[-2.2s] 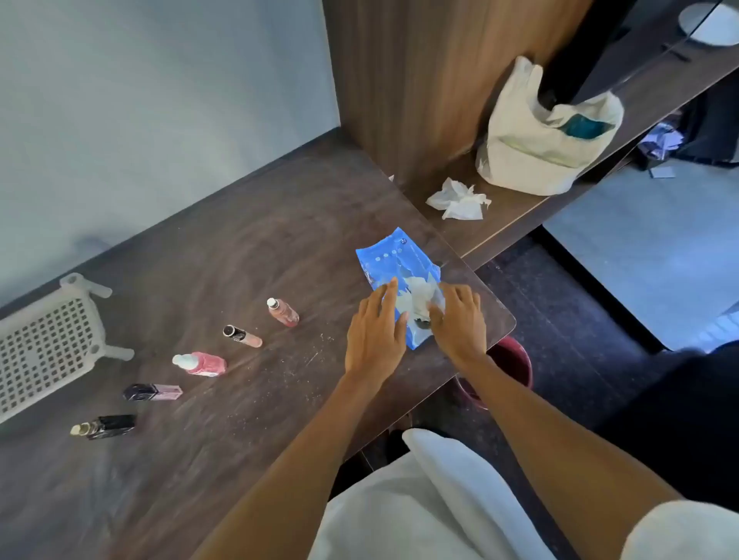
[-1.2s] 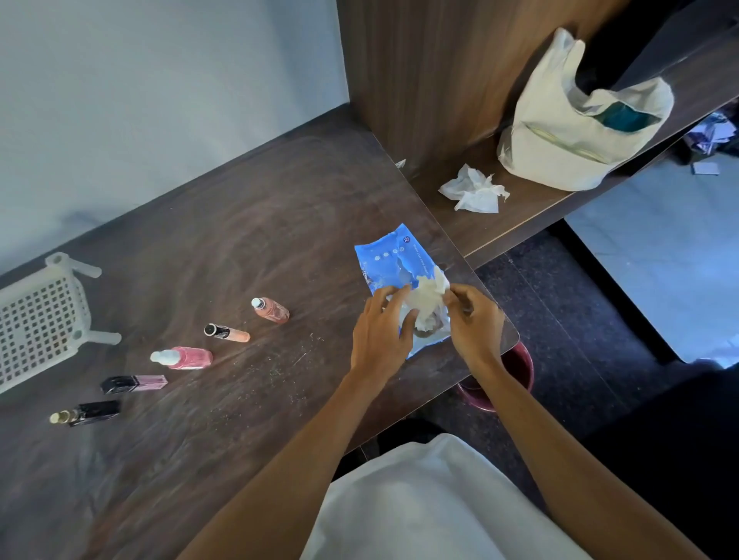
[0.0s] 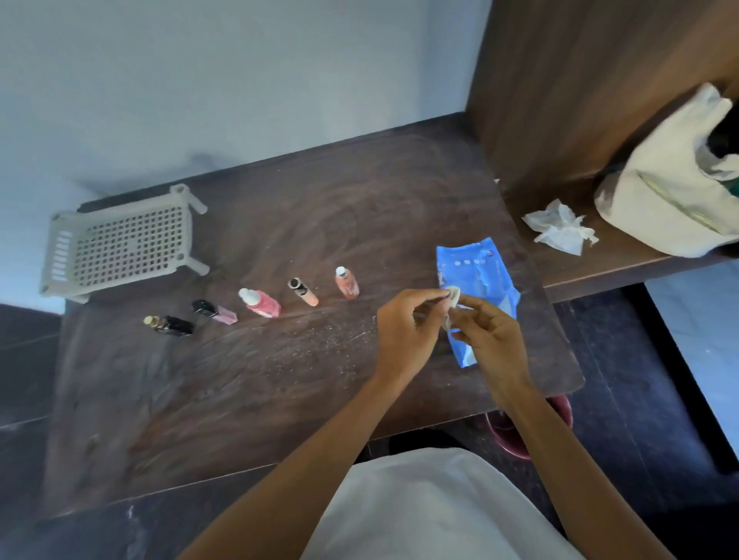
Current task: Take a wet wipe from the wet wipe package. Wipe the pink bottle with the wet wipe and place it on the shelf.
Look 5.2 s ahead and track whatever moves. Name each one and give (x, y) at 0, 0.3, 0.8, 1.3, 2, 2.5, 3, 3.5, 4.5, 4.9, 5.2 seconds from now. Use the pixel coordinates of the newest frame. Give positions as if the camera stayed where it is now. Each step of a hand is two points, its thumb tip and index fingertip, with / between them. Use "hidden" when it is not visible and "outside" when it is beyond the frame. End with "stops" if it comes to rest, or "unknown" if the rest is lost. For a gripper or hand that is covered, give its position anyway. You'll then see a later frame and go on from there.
white wet wipe: (451, 300) (388, 312) (375, 313) (380, 310) (387, 287) (332, 295) (287, 302) (268, 307) (223, 314) (221, 328) (235, 337)
pink bottle with silver spray top: (348, 283) (348, 283) (352, 281) (351, 282) (368, 293) (325, 304) (286, 312) (261, 316) (238, 319) (231, 333) (239, 340)
left hand: (443, 300)/(447, 291) (379, 302)/(381, 294) (346, 273)/(346, 262) (348, 271)/(343, 273) (345, 280)/(343, 270) (288, 305)/(288, 294) (247, 317)/(242, 302) (211, 326)/(201, 307) (192, 318)/(218, 307) (181, 326)/(204, 317) (182, 331)/(207, 320)
right hand: (453, 308)/(450, 298) (390, 308)/(386, 304) (381, 309)/(384, 304) (385, 306)/(387, 302) (395, 285)/(395, 273) (345, 308)/(338, 287) (298, 310)/(295, 290) (275, 314)/(273, 294) (238, 325)/(231, 302) (232, 337)/(229, 318) (245, 344)/(242, 326)

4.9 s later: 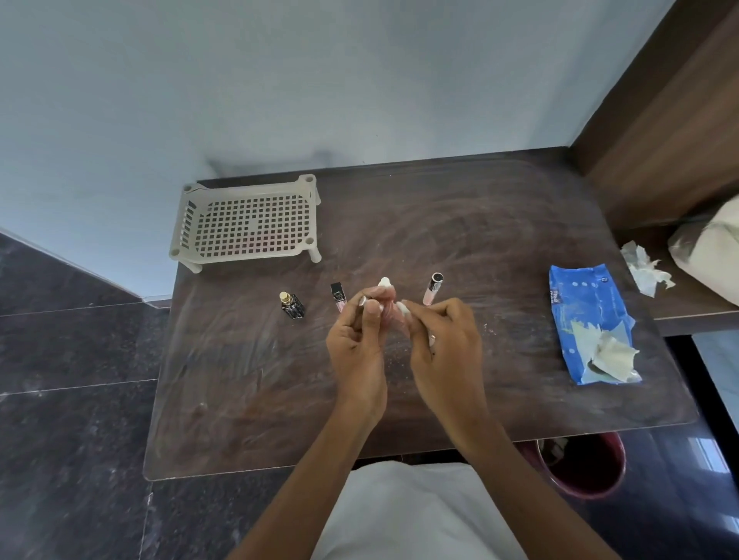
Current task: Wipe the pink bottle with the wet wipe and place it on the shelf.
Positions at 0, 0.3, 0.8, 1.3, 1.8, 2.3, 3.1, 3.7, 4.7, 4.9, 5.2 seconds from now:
white wet wipe: (403, 308) (406, 319) (388, 326) (380, 337) (390, 347) (395, 357) (414, 358) (415, 347) (414, 353) stops
pink bottle with silver spray top: (391, 316) (393, 325) (381, 333) (375, 346) (382, 354) (383, 362) (396, 355) (399, 361) stops
left hand: (373, 300)/(385, 295) (368, 305)/(381, 300) (367, 324)/(383, 317) (353, 333)/(368, 335) (359, 335)/(375, 341) (358, 337)/(375, 346) (378, 352)/(384, 327) (383, 357)/(386, 345) (374, 355)/(381, 346) (379, 359)/(385, 347) (380, 362)/(388, 351)
right hand: (411, 318)/(407, 299) (414, 328)/(410, 310) (393, 333)/(388, 318) (393, 344)/(383, 330) (397, 352)/(389, 339) (399, 363)/(391, 347) (414, 365)/(409, 349) (421, 356)/(419, 338) (420, 356)/(416, 338) (415, 357)/(413, 341) (417, 361)/(419, 344)

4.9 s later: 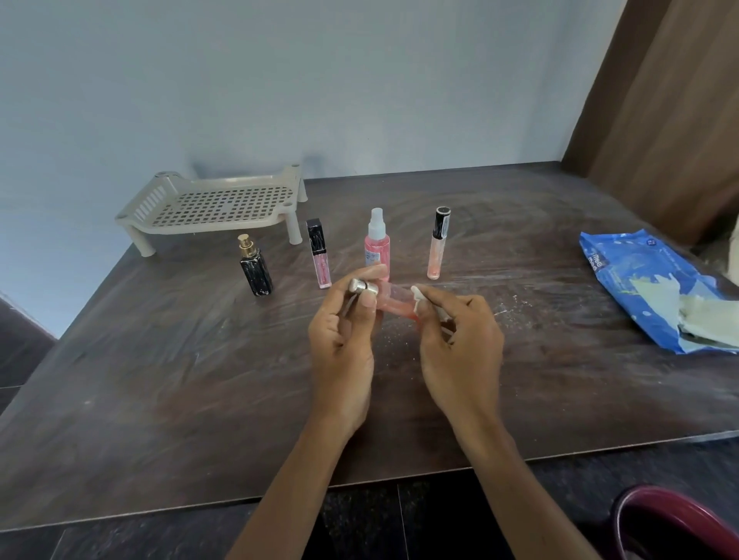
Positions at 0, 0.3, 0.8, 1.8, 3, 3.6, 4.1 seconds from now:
white wet wipe: (418, 298) (424, 294) (412, 290) (383, 284) (377, 283) (403, 320) (407, 306)
pink bottle with silver spray top: (394, 299) (395, 296) (380, 293) (372, 295) (365, 289) (361, 290) (358, 293)
left hand: (369, 291)/(378, 276) (370, 291)/(382, 276) (348, 287)/(360, 276) (349, 287)/(367, 283) (344, 283)/(358, 269) (309, 281)/(325, 266) (316, 280)/(329, 267)
right hand: (423, 298)/(418, 276) (427, 301)/(427, 275) (418, 294)/(413, 274) (393, 288)/(381, 269) (382, 287)/(374, 265) (410, 302)/(397, 296) (411, 294)/(406, 278)

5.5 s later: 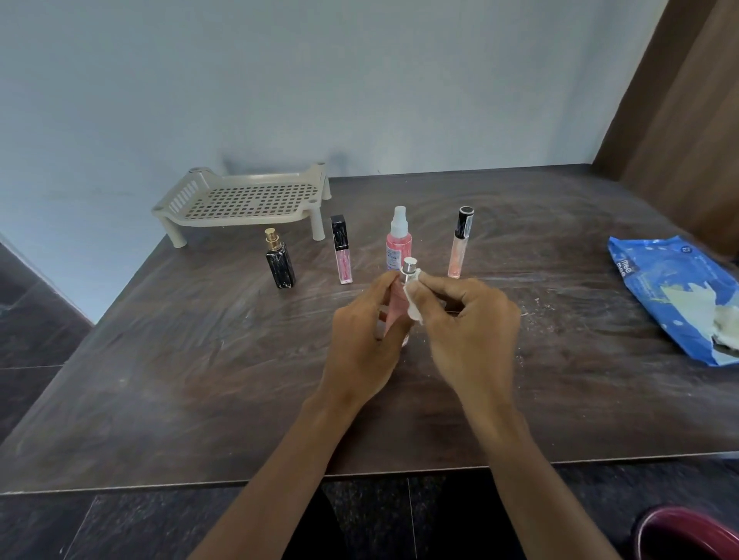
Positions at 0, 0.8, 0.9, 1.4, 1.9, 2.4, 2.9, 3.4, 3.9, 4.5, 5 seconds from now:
white wet wipe: (412, 296) (415, 273) (415, 274) (407, 285) (412, 293) (402, 273) (421, 285) (419, 272) (421, 314) (410, 317) (414, 296)
pink bottle with silver spray top: (400, 300) (405, 298) (404, 298) (404, 306) (410, 307) (412, 315) (411, 301) (414, 302) (378, 277) (388, 283) (392, 287)
left hand: (410, 295)/(410, 269) (405, 302)/(404, 267) (409, 299)/(402, 257) (406, 301)/(403, 285) (408, 301)/(413, 286) (405, 299)/(408, 306) (415, 298)/(414, 278) (418, 300)/(415, 275) (366, 268)/(372, 258) (382, 275)/(382, 257) (402, 286)/(401, 267)
right hand: (414, 278)/(413, 271) (426, 269)/(416, 257) (425, 268)/(413, 255) (418, 273)/(411, 260) (420, 278)/(415, 261) (418, 280)/(405, 268) (428, 269)/(412, 260) (423, 267)/(411, 260) (432, 310)/(426, 299) (420, 314)/(416, 304) (424, 289)/(418, 276)

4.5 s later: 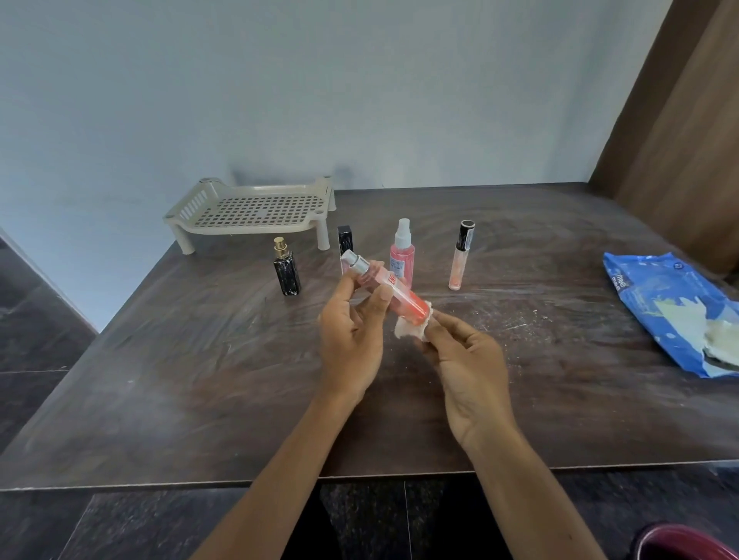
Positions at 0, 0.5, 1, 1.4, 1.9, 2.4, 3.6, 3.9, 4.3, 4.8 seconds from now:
white wet wipe: (412, 324) (417, 304) (420, 306) (408, 306) (409, 285) (411, 288) (317, 254) (246, 196) hidden hidden
pink bottle with silver spray top: (393, 291) (396, 295) (388, 291) (393, 296) (412, 331) (407, 331) (268, 261) (209, 201) (194, 159) (208, 186)
left hand: (387, 283)/(387, 267) (406, 294)/(406, 276) (376, 285)/(379, 263) (400, 286)/(400, 265) (420, 306)/(415, 279) (421, 316)/(414, 287) (277, 241)/(275, 225) (209, 188)/(210, 173) (197, 145)/(190, 144) (209, 179)/(203, 179)
right hand: (422, 322)/(418, 312) (427, 298)/(421, 285) (427, 295)/(408, 314) (418, 296)/(408, 283) (410, 286)/(418, 267) (402, 290)/(405, 265) (265, 252)/(275, 238) (199, 227)/(233, 223) (184, 170)/(207, 157) (206, 193)/(223, 184)

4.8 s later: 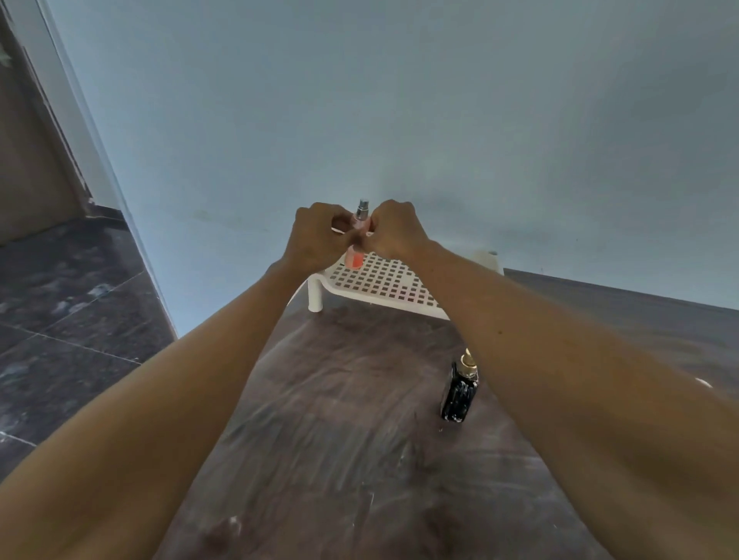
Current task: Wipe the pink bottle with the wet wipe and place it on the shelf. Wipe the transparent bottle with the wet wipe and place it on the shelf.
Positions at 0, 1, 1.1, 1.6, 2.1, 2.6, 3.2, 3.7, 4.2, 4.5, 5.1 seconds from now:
left hand: (364, 232)/(355, 229) (354, 238)/(320, 213) (354, 237)/(319, 212) (644, 318)/(621, 281) outside (710, 411)/(703, 417) outside outside outside outside outside/(726, 535)
right hand: (354, 246)/(373, 238) (383, 227)/(406, 222) (395, 208)/(423, 216) outside outside outside outside outside outside outside outside

